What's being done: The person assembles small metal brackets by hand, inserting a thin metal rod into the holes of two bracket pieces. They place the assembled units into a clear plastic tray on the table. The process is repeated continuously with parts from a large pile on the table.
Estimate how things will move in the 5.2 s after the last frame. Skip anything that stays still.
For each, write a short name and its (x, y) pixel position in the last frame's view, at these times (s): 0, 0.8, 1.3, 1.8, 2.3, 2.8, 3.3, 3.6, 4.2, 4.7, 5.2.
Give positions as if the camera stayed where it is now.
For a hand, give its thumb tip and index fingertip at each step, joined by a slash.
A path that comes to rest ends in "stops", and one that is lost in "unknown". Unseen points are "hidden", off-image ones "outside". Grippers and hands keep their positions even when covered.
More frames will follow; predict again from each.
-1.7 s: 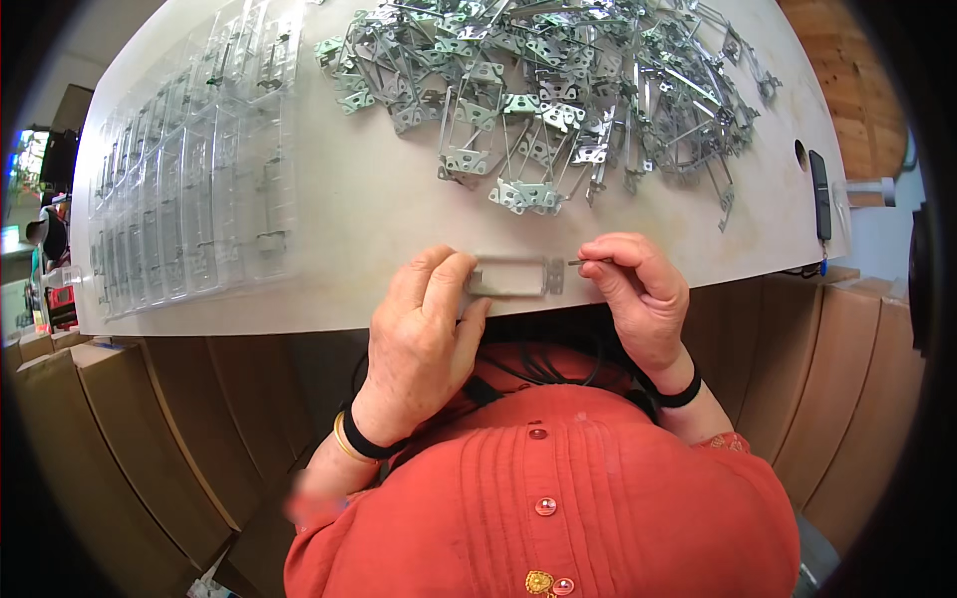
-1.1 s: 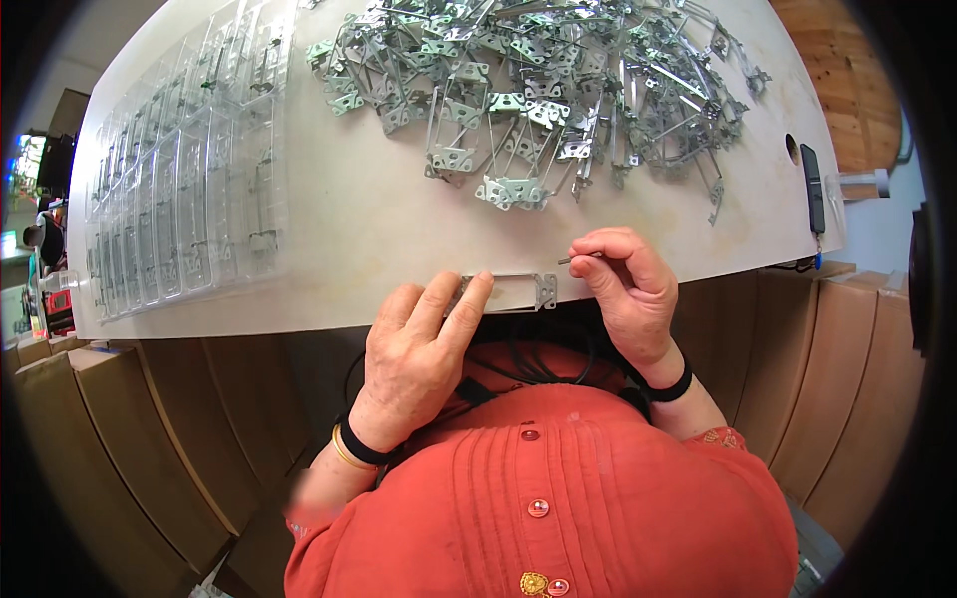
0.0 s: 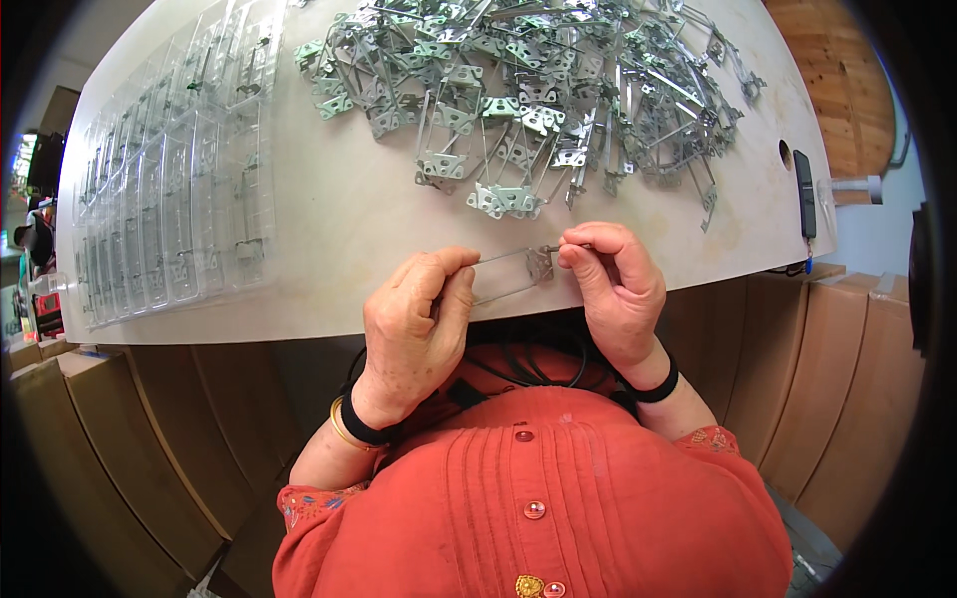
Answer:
thin metal rod: (561, 247) (555, 249) (549, 252) (545, 253) (550, 256) (554, 253) (555, 252) (553, 250) (552, 247) (589, 253) (563, 257)
right hand: (563, 251)/(572, 238) (556, 255)/(563, 242) (555, 257)/(562, 246) (553, 257)/(560, 246) (553, 259)/(564, 250) (559, 259)/(567, 249) (559, 256)/(567, 245) (559, 256)/(567, 245) (565, 252)/(567, 244) (589, 259)/(595, 242) (570, 261)/(570, 245)

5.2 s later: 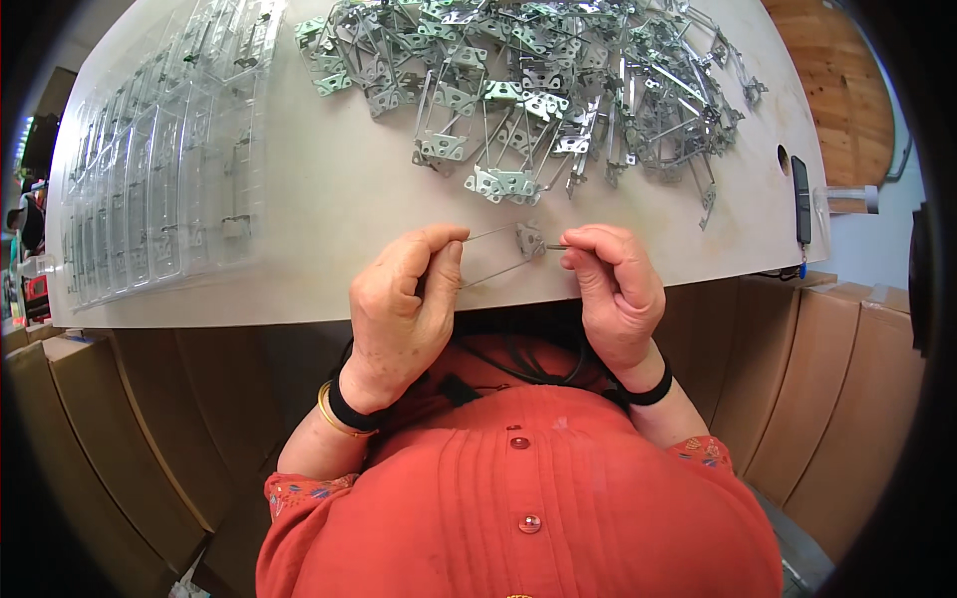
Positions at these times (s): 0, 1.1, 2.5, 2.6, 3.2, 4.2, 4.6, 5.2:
thin metal rod: (562, 247) (548, 253) (555, 243) (555, 240) (552, 251) (539, 252) stops
right hand: (569, 251)/(570, 235) (553, 260)/(564, 254) (563, 255)/(570, 247) (564, 252)/(570, 246) (557, 256)/(565, 244) (542, 260)/(553, 248) stops

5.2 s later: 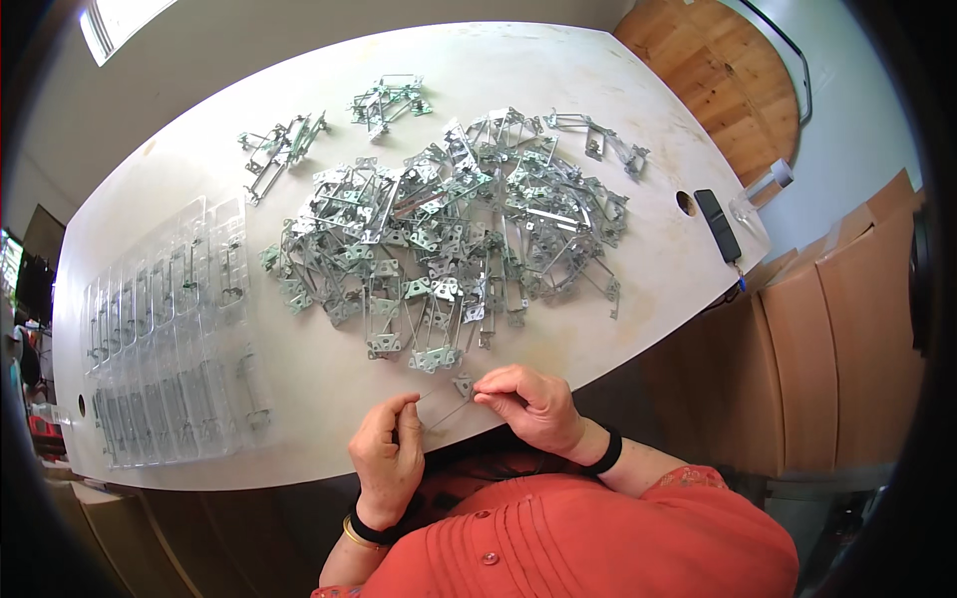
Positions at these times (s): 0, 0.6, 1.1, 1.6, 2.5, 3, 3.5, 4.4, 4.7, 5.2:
rectangular metal bracket: (440, 405) (440, 404) (445, 408) (451, 407) (433, 407) (427, 402) (426, 387) (415, 396) (435, 402) (427, 405)
thin metal rod: (476, 393) (477, 393) (481, 398) (488, 396) (475, 394) (479, 387) (480, 373) (475, 388) (469, 394) (450, 397)
left hand: (409, 404)/(412, 397) (412, 405)/(413, 398) (414, 405)/(416, 398) (428, 402)/(416, 380) (422, 384)/(392, 367) (414, 383)/(403, 368) (415, 395)/(410, 380) (395, 404)/(405, 379) (418, 406)/(424, 392) (414, 415)/(416, 386)
right hand: (480, 399)/(487, 388) (483, 395)/(485, 387) (485, 401)/(495, 393) (493, 398)/(498, 392) (482, 399)/(486, 393) (485, 390)/(487, 384) (488, 372)/(487, 366) (478, 391)/(473, 381) (472, 398)/(468, 386) (457, 402)/(453, 390)

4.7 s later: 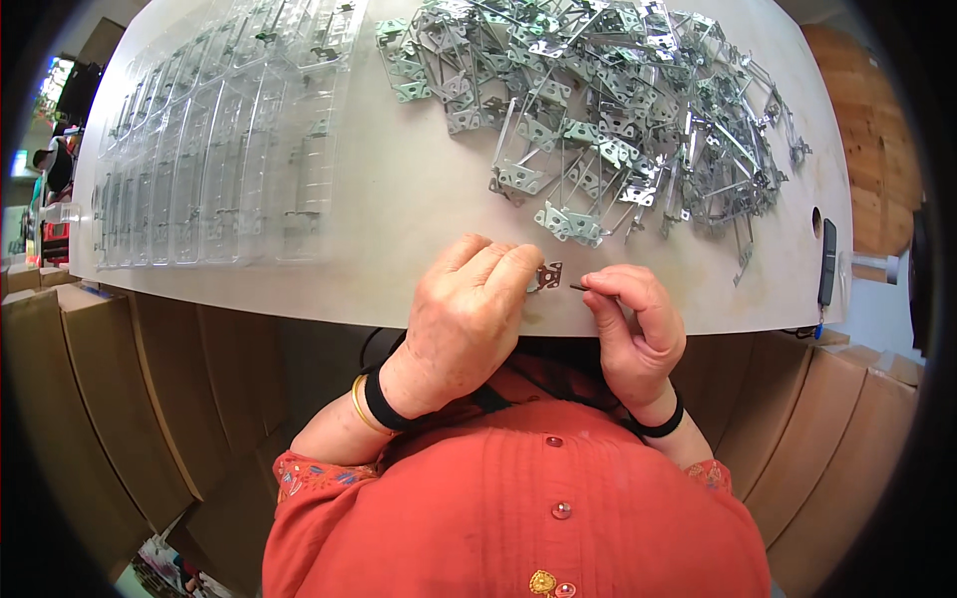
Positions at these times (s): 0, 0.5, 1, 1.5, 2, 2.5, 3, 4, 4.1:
rectangular metal bracket: (538, 278) (524, 278) (510, 276) (509, 264) (534, 298) (557, 300) (560, 307) hidden hidden
thin metal rod: (583, 287) (557, 280) (551, 275) (563, 273) (593, 271) (585, 279) (573, 288) stops
left hand: (512, 275)/(533, 260) (500, 283)/(524, 248) (493, 298)/(515, 238) (507, 299)/(511, 226) (528, 322)/(547, 268) (532, 322)/(559, 270) (536, 320)/(559, 276) unknown
right hand: (581, 293)/(590, 277) (559, 289)/(567, 274) (554, 286)/(565, 271) (564, 281)/(573, 267) (590, 276)/(595, 260) (586, 281)/(591, 265) (576, 291)/(583, 278) stops

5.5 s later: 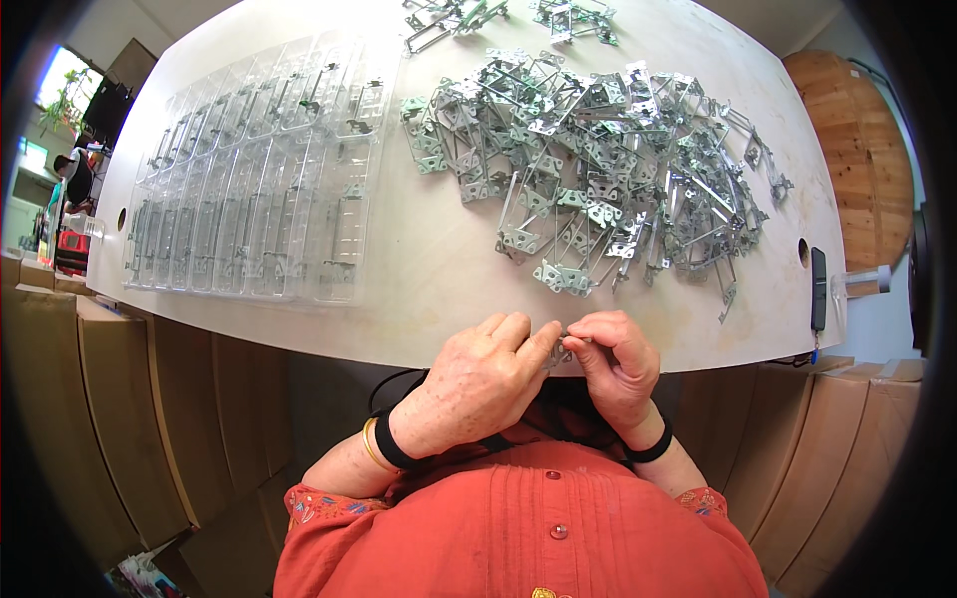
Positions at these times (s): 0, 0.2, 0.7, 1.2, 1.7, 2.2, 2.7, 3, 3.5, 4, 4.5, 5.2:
rectangular metal bracket: (556, 354) (556, 355) (557, 352) (555, 353) (563, 351) (566, 348) (550, 336) (549, 337) (548, 338) (548, 337) (554, 338) (557, 333)
thin metal rod: (567, 333) (567, 334) (566, 334) (566, 334) (572, 334) (582, 332) (587, 333) (574, 338) (576, 342) (570, 341) (572, 337) (576, 335)
left hand: (538, 363)/(558, 324) (538, 363)/(557, 324) (538, 363)/(555, 323) (538, 363)/(555, 323) (543, 364)/(559, 322) (549, 363)/(560, 324) (533, 358)/(547, 312) stops
right hand: (564, 340)/(578, 332) (566, 339)/(579, 330) (567, 339)/(575, 330) (566, 340)/(577, 331) (572, 337)/(581, 329) (579, 337)/(589, 329) (586, 335)/(592, 325) (576, 341)/(582, 332) (571, 343)/(581, 335) (567, 343)/(576, 335) (571, 341)/(580, 335) (576, 340)/(583, 334)

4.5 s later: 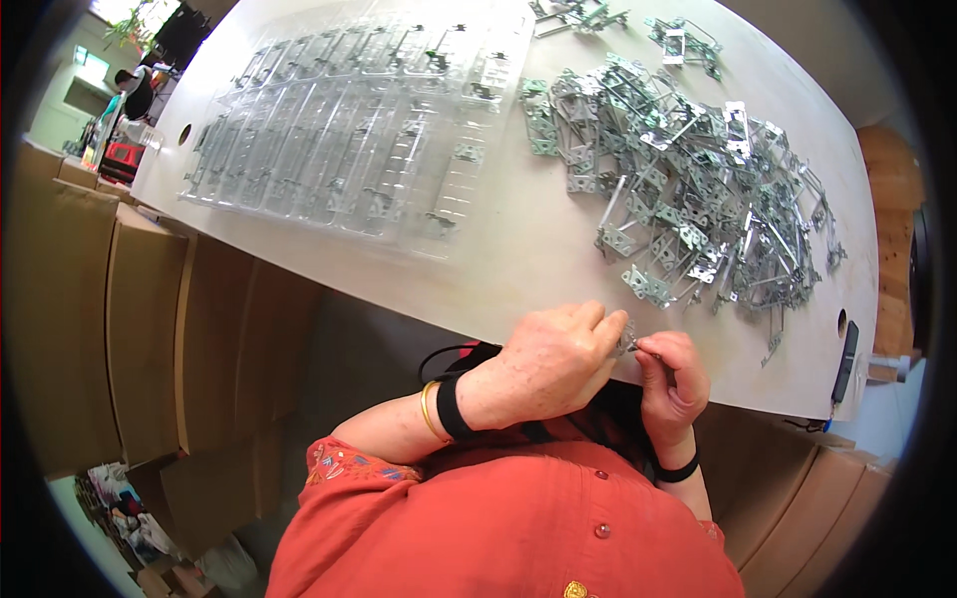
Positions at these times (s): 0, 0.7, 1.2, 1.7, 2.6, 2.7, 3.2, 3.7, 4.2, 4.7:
rectangular metal bracket: (622, 342) (626, 339) (624, 341) (623, 341) (619, 339) (619, 339) (619, 341) (619, 344) (598, 322) (557, 299)
left hand: (607, 355)/(622, 317) (609, 355)/(620, 321) (608, 357)/(621, 320) (609, 357)/(622, 320) (604, 359)/(621, 320) (604, 359)/(621, 320) (603, 361)/(622, 320) (603, 362)/(622, 323) (601, 342)/(630, 284) (550, 322)/(549, 269)

